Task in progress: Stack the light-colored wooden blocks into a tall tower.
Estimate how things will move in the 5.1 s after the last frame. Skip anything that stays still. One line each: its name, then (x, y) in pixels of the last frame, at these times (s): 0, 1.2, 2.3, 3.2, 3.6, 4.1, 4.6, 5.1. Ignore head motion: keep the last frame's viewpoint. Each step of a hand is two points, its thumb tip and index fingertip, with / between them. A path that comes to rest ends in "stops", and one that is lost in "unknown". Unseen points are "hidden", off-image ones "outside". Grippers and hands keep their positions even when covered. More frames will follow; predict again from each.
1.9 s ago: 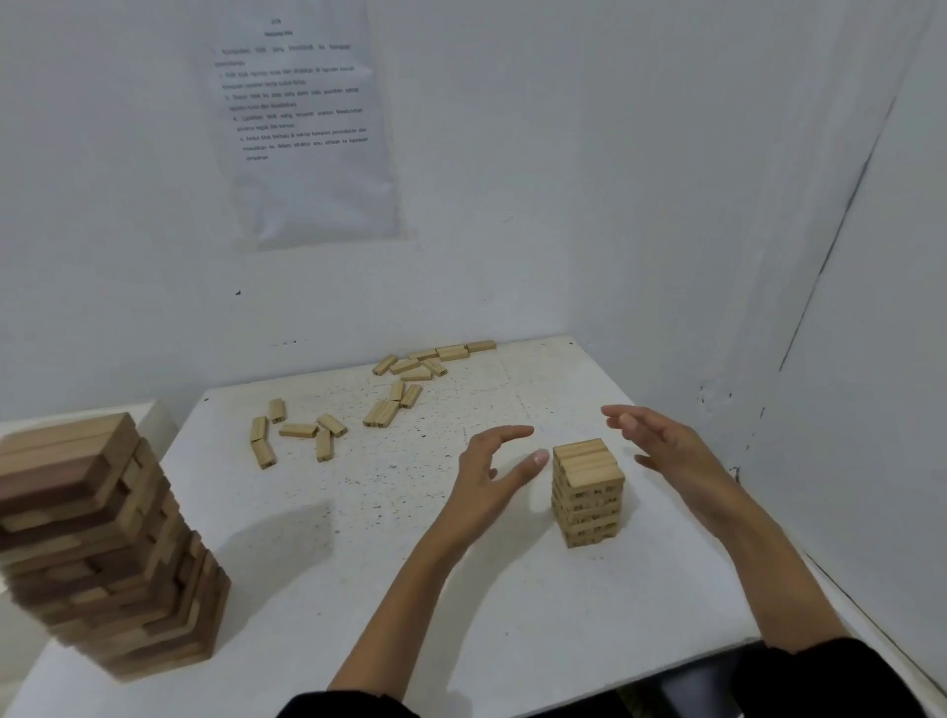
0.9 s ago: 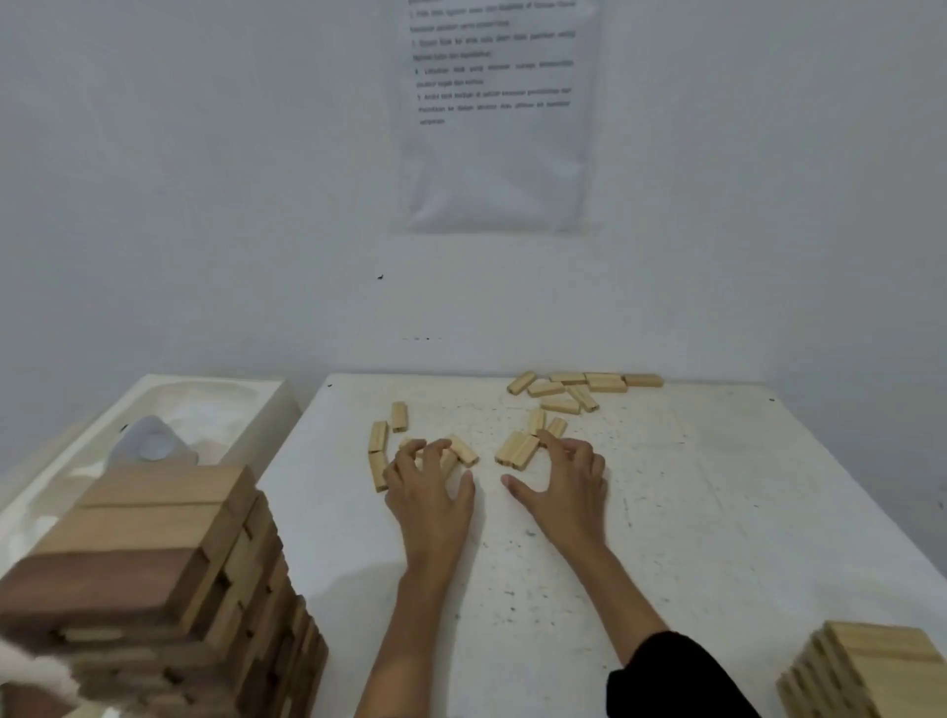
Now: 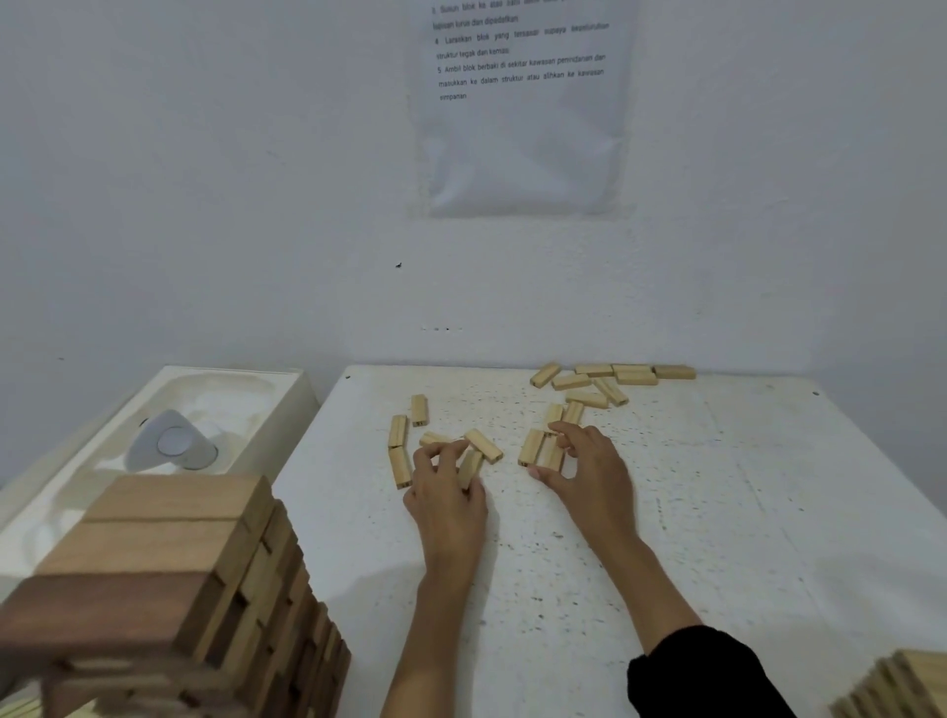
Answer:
light wooden block: (469, 468) (474, 471) outside outside outside outside outside outside
light wooden block: (531, 447) (532, 486) outside outside outside outside outside outside
light wooden block: (552, 454) (552, 492) outside outside outside outside outside outside
left hand: (469, 477)/(465, 443) (478, 477)/(469, 447) outside/(571, 680) outside/(601, 692) outside/(614, 702) outside/(612, 714) outside/(819, 673) outside
right hand: (529, 468)/(549, 425) (515, 510)/(535, 460) outside/(632, 662) outside/(630, 692) outside/(626, 677) outside/(616, 699) outside/(830, 670) outside

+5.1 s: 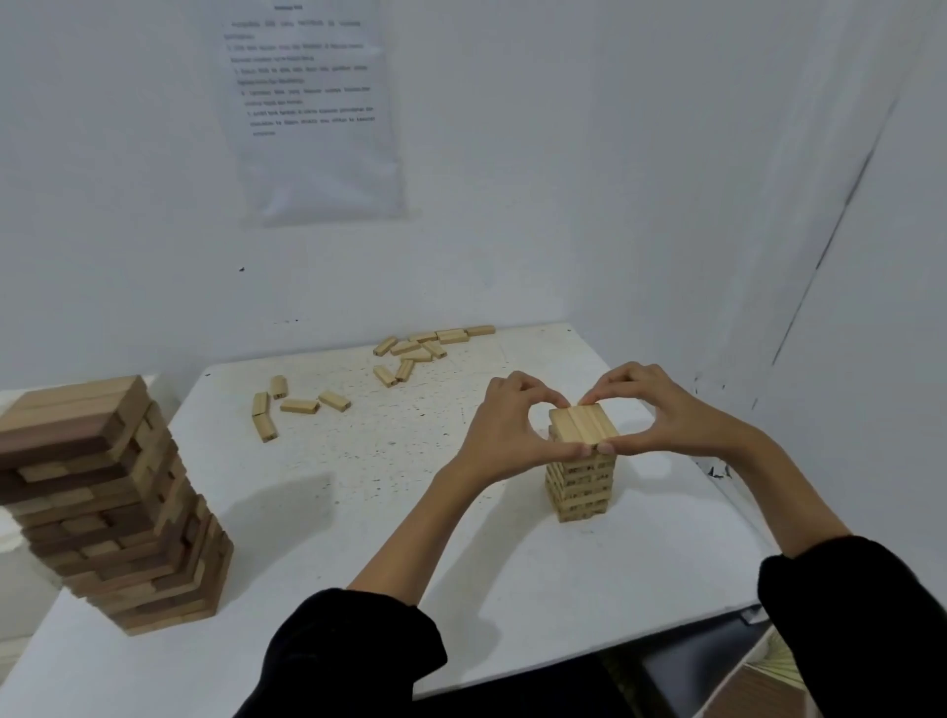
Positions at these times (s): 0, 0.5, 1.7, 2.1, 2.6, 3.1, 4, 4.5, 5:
light wooden block: (265, 426) (265, 426) (265, 426) (280, 423) (299, 418) (318, 414) hidden hidden (395, 529)
light wooden block: (299, 406) (299, 406) (299, 406) (299, 406) (306, 399) (364, 435) (428, 505) stops
light wooden block: (334, 400) (334, 400) (334, 400) (334, 400) (361, 420) (392, 444) (464, 519) (457, 525) (444, 540)
left hand: (588, 448)/(571, 405) (594, 456)/(570, 414) (342, 426)/(322, 407) (298, 422)/(261, 405) (279, 424)/(257, 399) (318, 421)/(314, 404) (423, 507)/(410, 470) (419, 496)/(428, 468) (395, 533)/(405, 504)
right hand: (591, 450)/(576, 401) (587, 455)/(572, 407) (390, 452)/(401, 415) (327, 413)/(344, 385) (310, 401)/(311, 389) (368, 445)/(369, 427) (475, 523)/(463, 486) (474, 522)/(455, 495) (458, 517)/(433, 486)

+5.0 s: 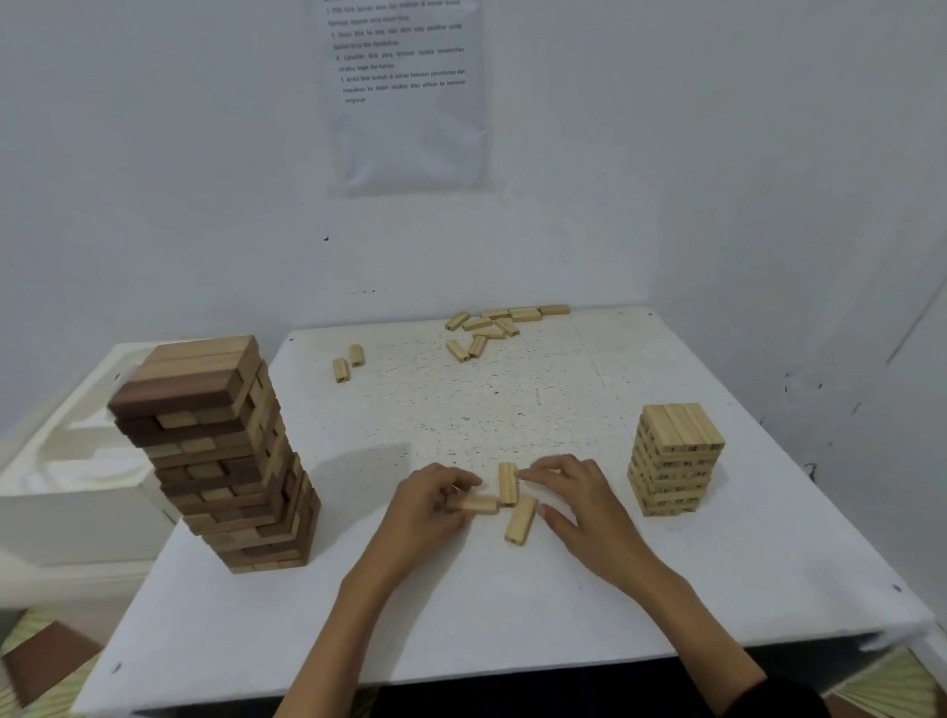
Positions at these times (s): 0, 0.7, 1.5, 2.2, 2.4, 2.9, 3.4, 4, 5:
light wooden block: (472, 503) (482, 488) (491, 483) (491, 483) (492, 487) (605, 390) (681, 399) (675, 405) (675, 405)
light wooden block: (507, 483) (509, 490) (499, 496) (499, 496) (494, 501) (610, 405) (690, 411) (683, 417) (683, 417)
light wooden block: (521, 520) (496, 516) (497, 512) (497, 512) (497, 514) (615, 422) (697, 424) (692, 432) (692, 432)
left hand: (471, 507)/(484, 480) (511, 527)/(494, 448) (484, 534)/(444, 448) (499, 539)/(474, 461) (497, 528)/(485, 475) (606, 438)/(588, 380) (704, 439)/(668, 397) (682, 373)/(626, 364) (683, 364)/(686, 389)
right hand: (536, 498)/(512, 465) (543, 486)/(526, 447) (531, 514)/(536, 462) (498, 523)/(503, 454) (498, 526)/(496, 469) (620, 438)/(610, 373) (707, 441)/(686, 390) (779, 357)/(713, 358) (743, 374)/(672, 373)

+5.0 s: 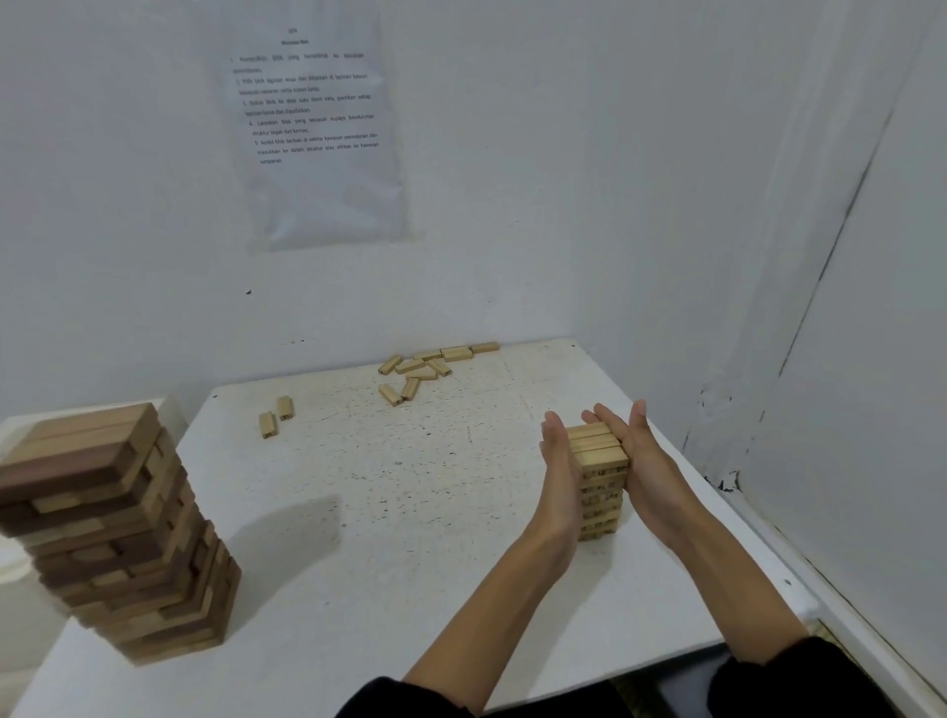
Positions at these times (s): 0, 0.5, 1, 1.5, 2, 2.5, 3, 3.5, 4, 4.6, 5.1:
light wooden block: (389, 394) (389, 394) (389, 394) (392, 393) (385, 421) (376, 457) (371, 536) (373, 537) (386, 543) (393, 540) (411, 495)
light wooden block: (410, 388) (410, 388) (410, 388) (408, 392) (406, 392) (396, 449) (399, 523) (401, 526) (403, 538) (409, 536) (429, 492)
light wooden block: (422, 373) (422, 373) (422, 373) (425, 379) (442, 384) (444, 456) (455, 534) (452, 535) (450, 537) (425, 531) (449, 488)
left hand: (571, 398)/(592, 417) (437, 377)/(448, 364) (410, 405)/(390, 389) (412, 392)/(383, 372) (408, 393)/(401, 388) (398, 453)/(393, 446) (412, 542)/(384, 499) (388, 559)/(381, 507) (403, 566)/(394, 514) (409, 563)/(402, 514) (428, 526)/(428, 468)
right hand: (629, 402)/(577, 404) (508, 343)/(495, 328) (437, 402)/(443, 372) (429, 379)/(433, 368) (440, 392)/(447, 382) (440, 468)/(446, 451) (441, 543)/(452, 508) (389, 538)/(399, 487) (451, 566)/(436, 507) (412, 562)/(405, 508) (438, 519)/(427, 465)

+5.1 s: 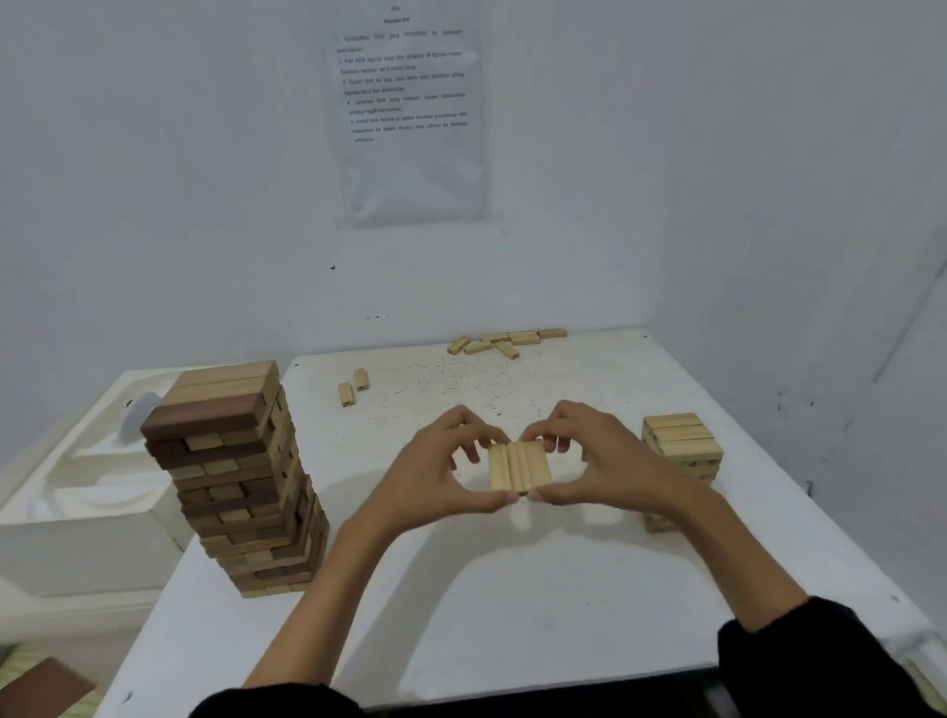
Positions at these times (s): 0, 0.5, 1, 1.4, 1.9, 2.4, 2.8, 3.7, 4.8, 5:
light wooden block: (500, 468) (659, 417) (665, 428) stops
light wooden block: (518, 466) (680, 418) (684, 427) stops
light wooden block: (537, 465) (699, 416) (703, 427) stops
light wooden block: (506, 349) (506, 349) (506, 349) (506, 349) (506, 349) (506, 349) (500, 356) (517, 384) (509, 536) (506, 527)
light wooden block: (478, 346) (478, 346) (478, 346) (478, 346) (478, 346) (478, 346) (479, 345) (485, 377) (503, 507) (501, 505)
light wooden block: (459, 345) (459, 345) (459, 345) (459, 345) (459, 345) (459, 345) (458, 339) (474, 367) (504, 492) (498, 490)
left hand: (519, 499)/(516, 444) (684, 439)/(664, 393) (695, 450)/(667, 407) (649, 367)/(629, 362) (492, 418)/(479, 397) (475, 375)/(459, 352) (473, 353)/(469, 332) (493, 377)/(484, 370) (486, 494)/(491, 469) (463, 484)/(481, 473)
right hand: (525, 494)/(514, 441) (699, 437)/(669, 391) (696, 449)/(670, 403) (671, 387)/(658, 346) (507, 438)/(515, 397) (502, 368)/(510, 340) (506, 357)/(503, 349) (524, 401)/(521, 389) (529, 540)/(519, 536) (515, 535)/(508, 517)

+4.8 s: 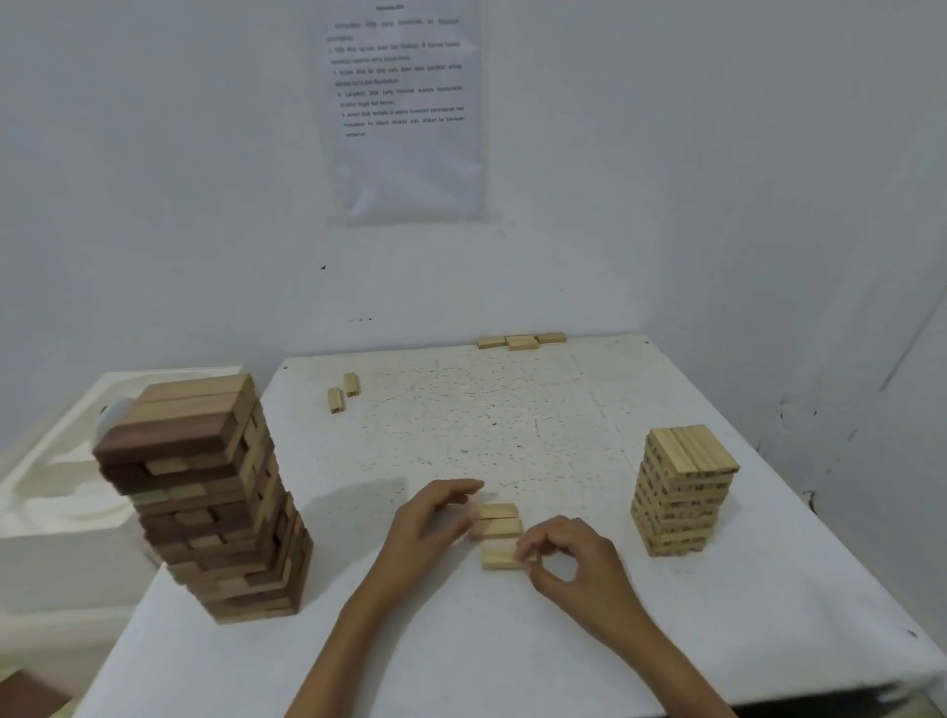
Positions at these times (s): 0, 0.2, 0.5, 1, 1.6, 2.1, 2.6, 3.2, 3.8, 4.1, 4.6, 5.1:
light wooden block: (502, 560) (499, 548) (496, 537) (497, 539) (499, 543) (637, 416) (705, 449) (705, 451) (705, 451) (705, 451) hidden hidden
light wooden block: (496, 527) (495, 524) (492, 524) (494, 522) (497, 527) (633, 400) (696, 436) (694, 437) (694, 437) (694, 437) hidden hidden
light wooden block: (497, 511) (492, 509) (490, 509) (491, 508) (496, 512) (627, 384) (689, 423) (684, 424) (684, 424) (684, 424) hidden hidden
left hand: (478, 513)/(484, 486) (454, 503)/(473, 491) (484, 556)/(451, 486) (515, 582)/(461, 485) (503, 559)/(494, 505) (642, 433)/(618, 375) (710, 468)/(678, 421) (715, 471)/(675, 406) (527, 361)/(521, 343) (474, 413)/(462, 391) (481, 363)/(478, 334) (487, 360)/(495, 331)
right hand: (523, 564)/(513, 560) (508, 556)/(501, 538) (501, 548)/(502, 520) (512, 578)/(520, 482) (493, 561)/(494, 502) (650, 440)/(631, 371) (714, 472)/(688, 415) (712, 461)/(688, 382) (543, 369)/(541, 339) (497, 430)/(512, 390) (525, 368)/(541, 336) (511, 354)/(531, 329)

